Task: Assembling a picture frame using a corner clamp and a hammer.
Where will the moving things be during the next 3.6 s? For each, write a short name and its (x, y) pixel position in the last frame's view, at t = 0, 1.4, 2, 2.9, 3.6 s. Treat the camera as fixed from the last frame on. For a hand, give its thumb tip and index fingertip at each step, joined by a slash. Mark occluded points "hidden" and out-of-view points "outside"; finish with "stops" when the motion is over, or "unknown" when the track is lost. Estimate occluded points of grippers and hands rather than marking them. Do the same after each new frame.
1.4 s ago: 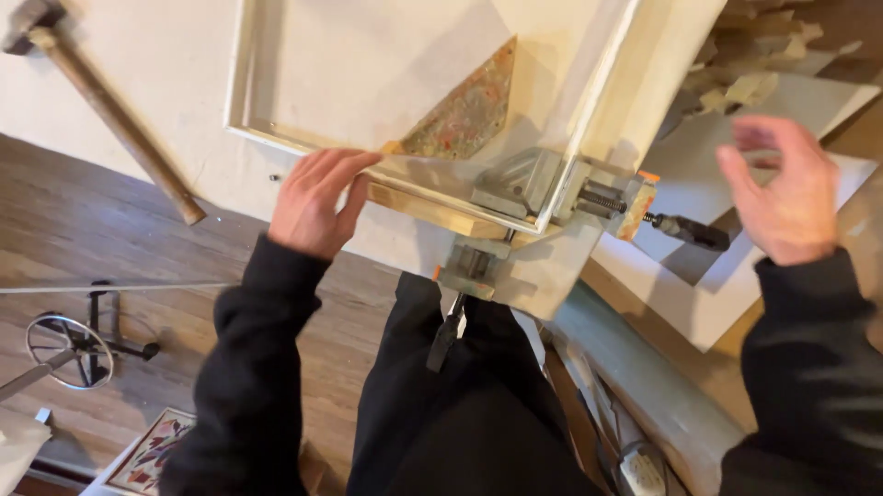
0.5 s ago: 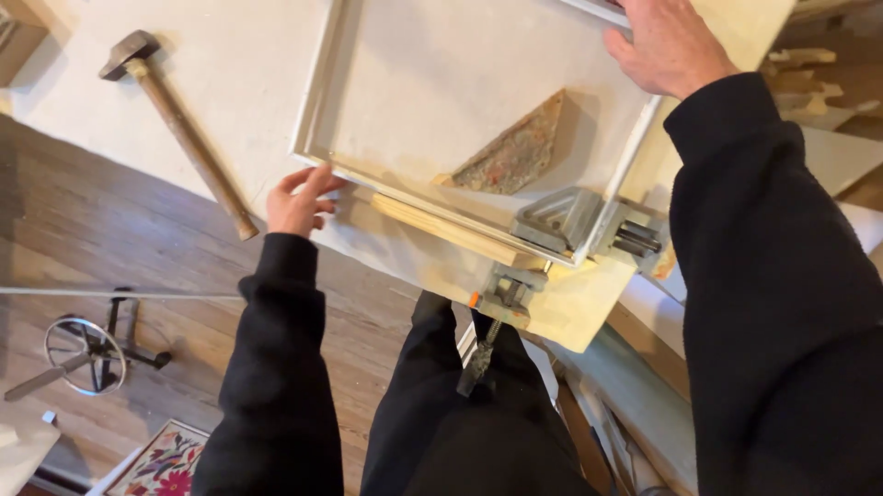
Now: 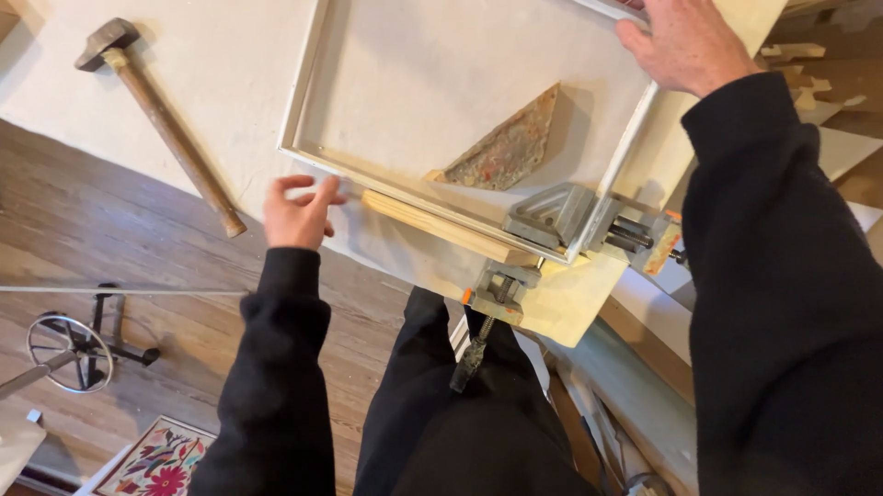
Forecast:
silver rectangular picture frame: (472, 94) (478, 100) (479, 100) (478, 60) outside
left hand: (332, 180)/(321, 183) (301, 155)/(287, 137) (301, 151)/(281, 124) (134, 86)/(68, 33) outside
right hand: (623, 25)/(630, 5) (703, 45)/(685, 33) (704, 45)/(690, 30) outside outside

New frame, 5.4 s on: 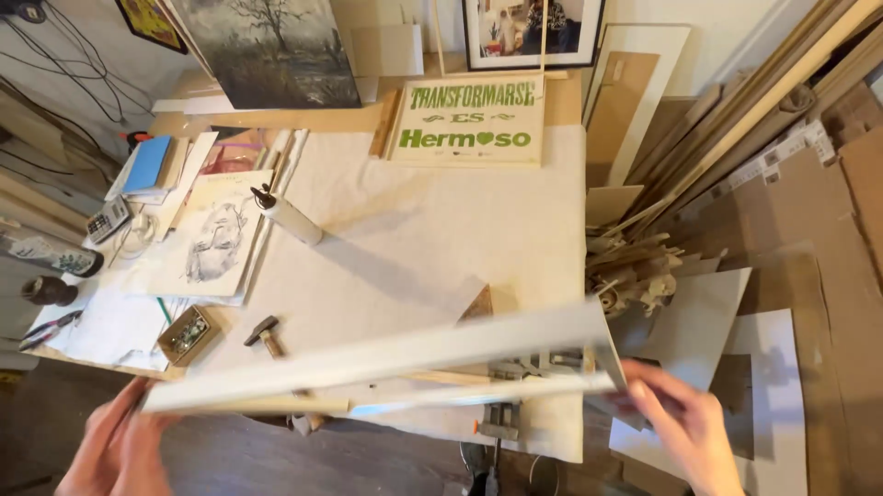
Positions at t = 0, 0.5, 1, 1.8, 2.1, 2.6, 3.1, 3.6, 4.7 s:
silver rectangular picture frame: (414, 375) (406, 383) (397, 390) (341, 300) (359, 277) (379, 315) (369, 300) (417, 223) (385, 277)

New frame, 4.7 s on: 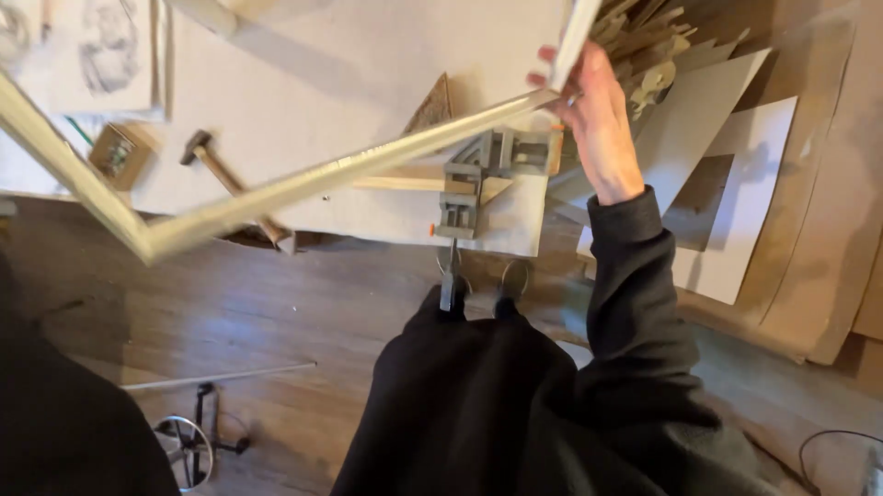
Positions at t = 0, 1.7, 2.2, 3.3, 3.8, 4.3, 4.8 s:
silver rectangular picture frame: (290, 76) (407, 139) hidden (391, 124) (378, 126) (376, 127) (392, 139)
paint-stained triangular block: (433, 110) (433, 110) (433, 110) (454, 142) (476, 166) stops
right hand: (592, 66)/(570, 32) (527, 224)/(546, 198) (540, 236)/(560, 203) (518, 126)/(525, 109) (521, 123)/(515, 112) (509, 127)/(513, 111) (489, 174)/(481, 126)

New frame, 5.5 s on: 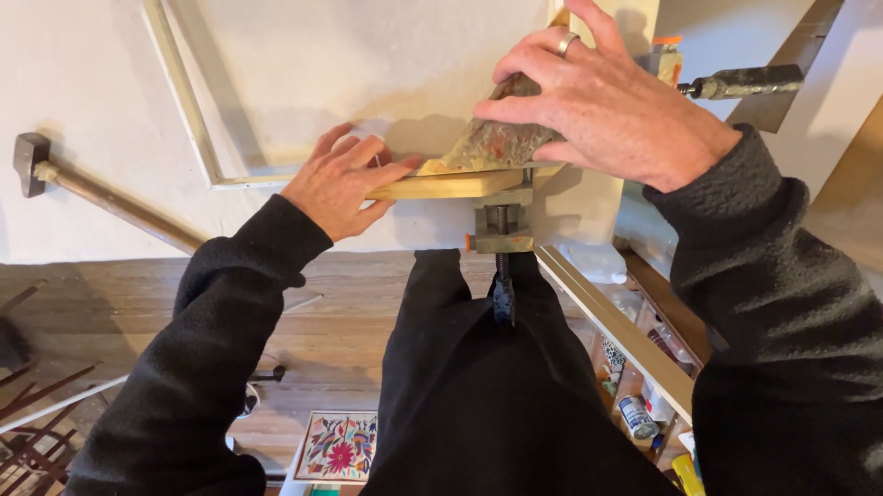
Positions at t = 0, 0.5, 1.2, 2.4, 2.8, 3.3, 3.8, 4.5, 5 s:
paint-stained triangular block: (504, 135) (499, 140) (557, 107) stops
pale wooden strip: (439, 186) (441, 185) (464, 183) (513, 183) (510, 177) (512, 179) (504, 181) (506, 180) (505, 168)
left hand: (386, 202)/(416, 160) (385, 203)/(419, 164) (385, 196)/(408, 161) (377, 169)/(395, 165) (422, 181)/(427, 159) (501, 207)/(523, 193) (510, 206)/(530, 192) stops
right hand: (538, 173)/(478, 122) (542, 159)/(476, 122) (611, 162)/(620, 132) (568, 200)/(569, 180) (565, 202)/(569, 178) (543, 296)/(562, 272) (508, 321)/(498, 313) (515, 311)/(479, 312) (512, 312)/(491, 295)

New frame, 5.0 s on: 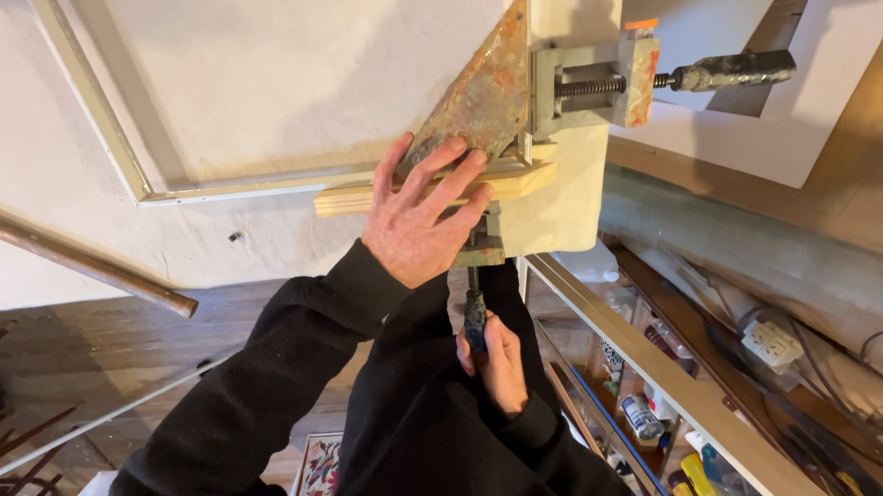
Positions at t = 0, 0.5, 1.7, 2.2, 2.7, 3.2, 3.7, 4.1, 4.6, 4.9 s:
pale wooden strip: (436, 189) (429, 178) (430, 204) (432, 210) (432, 207) stops
black clamp screw handle: (735, 70) (735, 70) (735, 70) (735, 70) (735, 70) (709, 94) (717, 98) (708, 100) (716, 100) (706, 96)
left hand: (466, 213)/(482, 195) (467, 212)/(478, 191) (503, 223)/(517, 173) (506, 221)/(519, 178) (496, 219)/(506, 202) (502, 214)/(508, 197) stops
right hand: (492, 322)/(468, 308) (470, 324)/(480, 300) outside unknown

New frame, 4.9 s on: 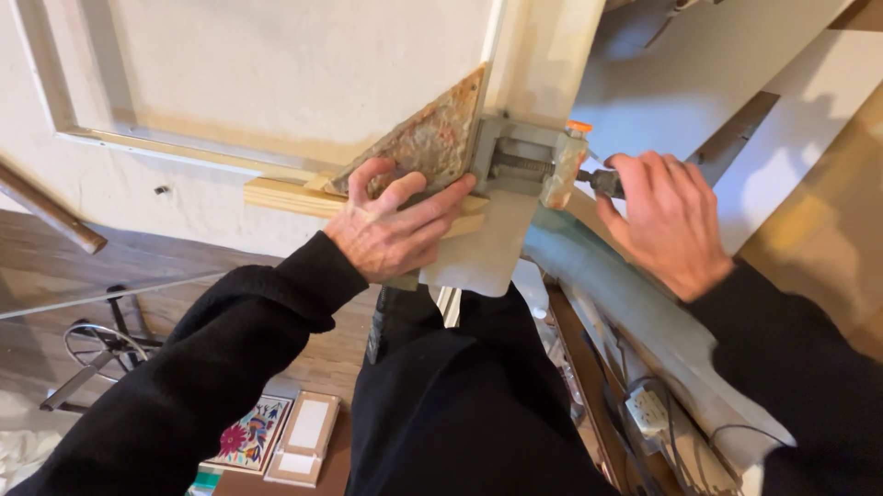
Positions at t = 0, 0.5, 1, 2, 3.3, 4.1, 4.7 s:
pale wooden strip: (366, 207) (360, 210) (348, 218) (369, 226) (290, 208) stops
black clamp screw handle: (377, 336) (377, 336) (377, 336) (355, 330) (353, 338) stops
black clamp screw handle: (628, 185) (629, 179) (605, 181) (578, 166) hidden hidden hidden
left hand: (431, 236)/(445, 218) (428, 238)/(438, 214) (422, 248)/(427, 221) (360, 248)/(381, 203) (191, 183)/(226, 168) (196, 179)/(235, 166) (200, 180)/(236, 169)
right hand: (604, 189)/(624, 175) (612, 189)/(642, 204) (586, 202)/(614, 197) (335, 312)/(359, 322) (297, 234)/(365, 210) (297, 234)/(349, 211) (294, 239)/(345, 212)

